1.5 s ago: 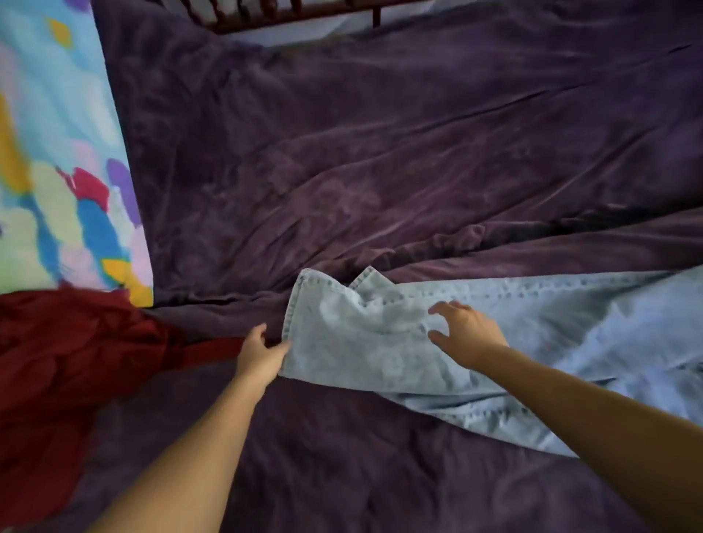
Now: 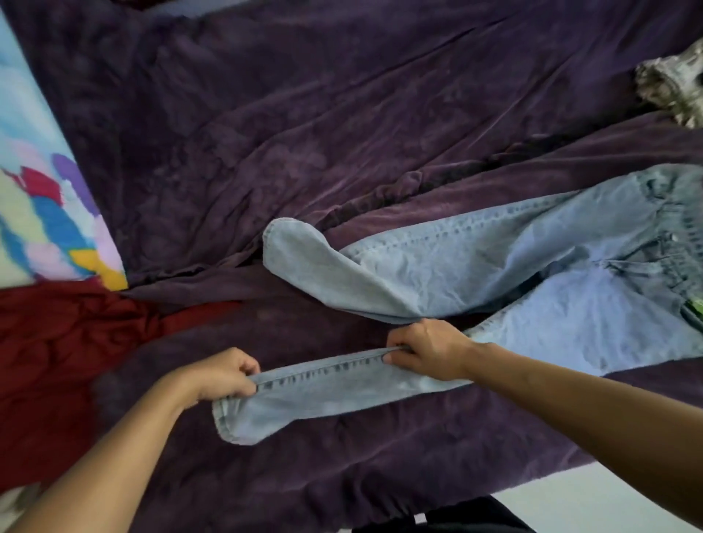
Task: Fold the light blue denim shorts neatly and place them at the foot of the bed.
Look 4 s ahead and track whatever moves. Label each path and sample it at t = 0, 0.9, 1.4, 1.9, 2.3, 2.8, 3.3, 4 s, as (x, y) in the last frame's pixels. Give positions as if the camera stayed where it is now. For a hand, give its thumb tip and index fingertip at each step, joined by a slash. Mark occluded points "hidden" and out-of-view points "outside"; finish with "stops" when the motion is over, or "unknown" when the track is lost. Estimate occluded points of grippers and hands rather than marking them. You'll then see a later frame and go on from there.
light blue denim jeans: (505, 297) (471, 285) (472, 273) (478, 281) (471, 296) (459, 295) (519, 310) (483, 254)
left hand: (245, 395)/(251, 396) (277, 280)/(270, 266) (268, 254)/(267, 262) (218, 315)/(201, 314) (370, 373)/(370, 367) (454, 386)/(450, 358) (456, 409)/(456, 386) (424, 251)/(413, 241)
right hand: (384, 355)/(399, 356) (407, 225)/(418, 227) (392, 284)/(387, 271) (429, 302)/(428, 284) (515, 353)/(523, 327) outside outside (680, 211)/(665, 210)

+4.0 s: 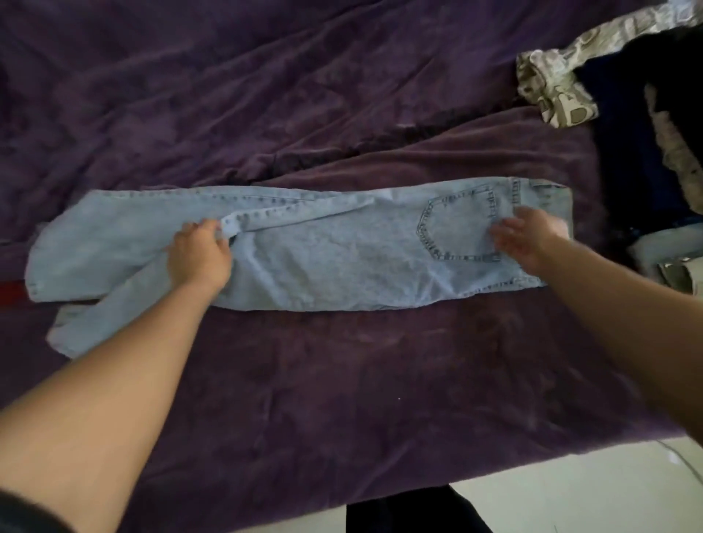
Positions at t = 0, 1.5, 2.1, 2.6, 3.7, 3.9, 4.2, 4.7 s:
light blue denim jeans: (319, 251) (223, 249) (234, 235) (373, 239) (256, 224) (254, 235) (267, 242) (272, 265)
left hand: (218, 239)/(214, 227) (61, 231)/(51, 236) (91, 203)/(84, 195) (360, 227)/(348, 226) (144, 275)/(154, 275) (126, 272)/(130, 269) (221, 201)/(208, 170) (230, 231)/(231, 219)
right hand: (513, 215)/(506, 213) (163, 234)/(181, 210) (274, 255)/(291, 247) (501, 242)/(504, 235) (213, 227)/(231, 217) (196, 257)/(207, 233) (303, 203)/(317, 169) (313, 254)/(333, 235)

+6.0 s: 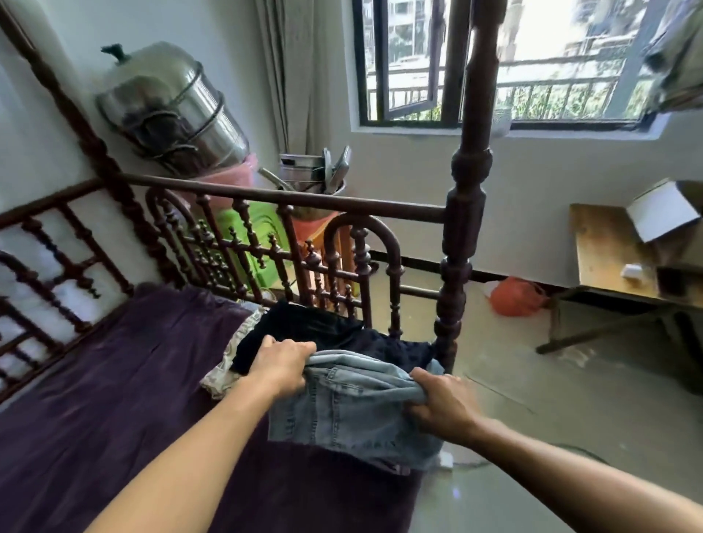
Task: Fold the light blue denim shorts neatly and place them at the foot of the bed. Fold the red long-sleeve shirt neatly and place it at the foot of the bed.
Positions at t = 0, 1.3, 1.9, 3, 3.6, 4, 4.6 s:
light blue denim jeans: (357, 407) (371, 357) (391, 343) hidden hidden hidden hidden
left hand: (296, 368)/(305, 361) (352, 338)/(343, 326) (290, 463)/(283, 472) unknown
right hand: (407, 402)/(413, 390) (394, 372)/(389, 353) (344, 384)/(333, 382) unknown

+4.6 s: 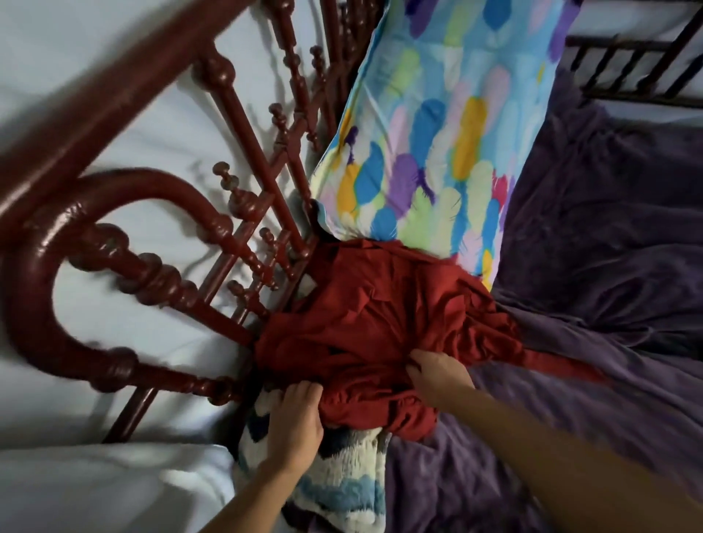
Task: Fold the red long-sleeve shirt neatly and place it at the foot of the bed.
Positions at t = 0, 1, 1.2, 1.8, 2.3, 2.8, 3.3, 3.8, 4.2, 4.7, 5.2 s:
red long-sleeve dress: (379, 335) (572, 475) (590, 490) (591, 431) (589, 433) (603, 460) (643, 459) (607, 437) (610, 461) (607, 470) (617, 456)
left hand: (309, 432)/(320, 410) outside outside/(488, 489) (509, 422)/(513, 416) (517, 486)/(526, 444) (564, 450)/(611, 425) (584, 317)/(578, 315) (648, 484)/(662, 467) outside outside/(702, 532) (559, 388)/(555, 379)
right hand: (409, 363)/(411, 364) outside outside (689, 472)/(687, 455) outside outside outside outside outside outside outside

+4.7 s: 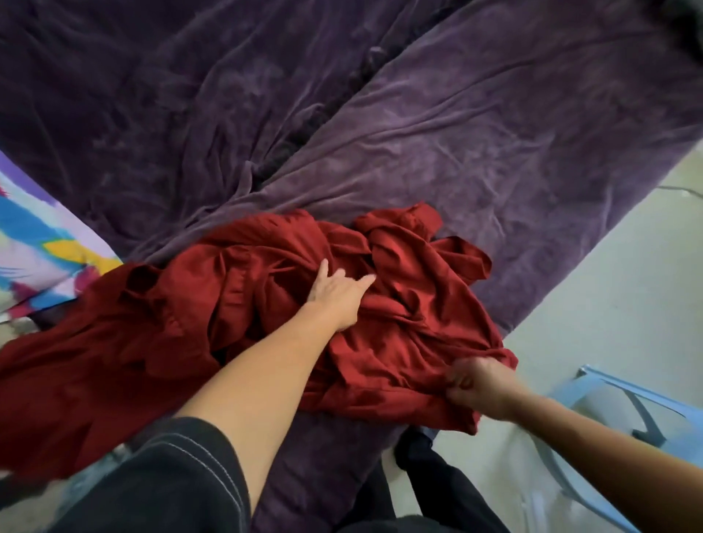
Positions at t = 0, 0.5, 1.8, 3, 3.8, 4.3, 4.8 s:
red long-sleeve dress: (275, 324) (263, 310) (369, 246) (331, 368) (425, 235) (229, 213) hidden
left hand: (352, 311)/(369, 275) (185, 315)/(184, 306) (556, 3)/outside unknown
right hand: (452, 395)/(445, 383) (430, 317)/(437, 327) unknown

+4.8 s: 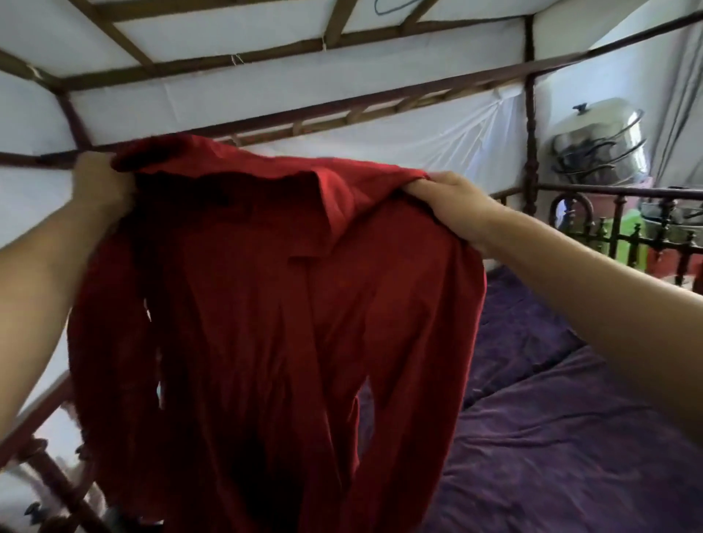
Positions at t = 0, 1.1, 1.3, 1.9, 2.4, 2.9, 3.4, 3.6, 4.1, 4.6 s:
red long-sleeve dress: (280, 368) (508, 512) (517, 505) outside outside (593, 515) (593, 515) (597, 514) (603, 516) (597, 529)
left hand: (147, 174)/(146, 181) (511, 335)/(511, 337) (518, 326)/(516, 329) (607, 335)/(609, 338) (598, 387)/(582, 379) (523, 480)/(513, 481) (458, 520)/(439, 486) (453, 507)/(420, 504) (447, 504)/(443, 501) outside
right hand: (399, 186)/(390, 202) (692, 423)/(679, 421) outside outside outside (635, 448)/(626, 448) (504, 478)/(490, 463) (489, 443)/(488, 439) outside outside

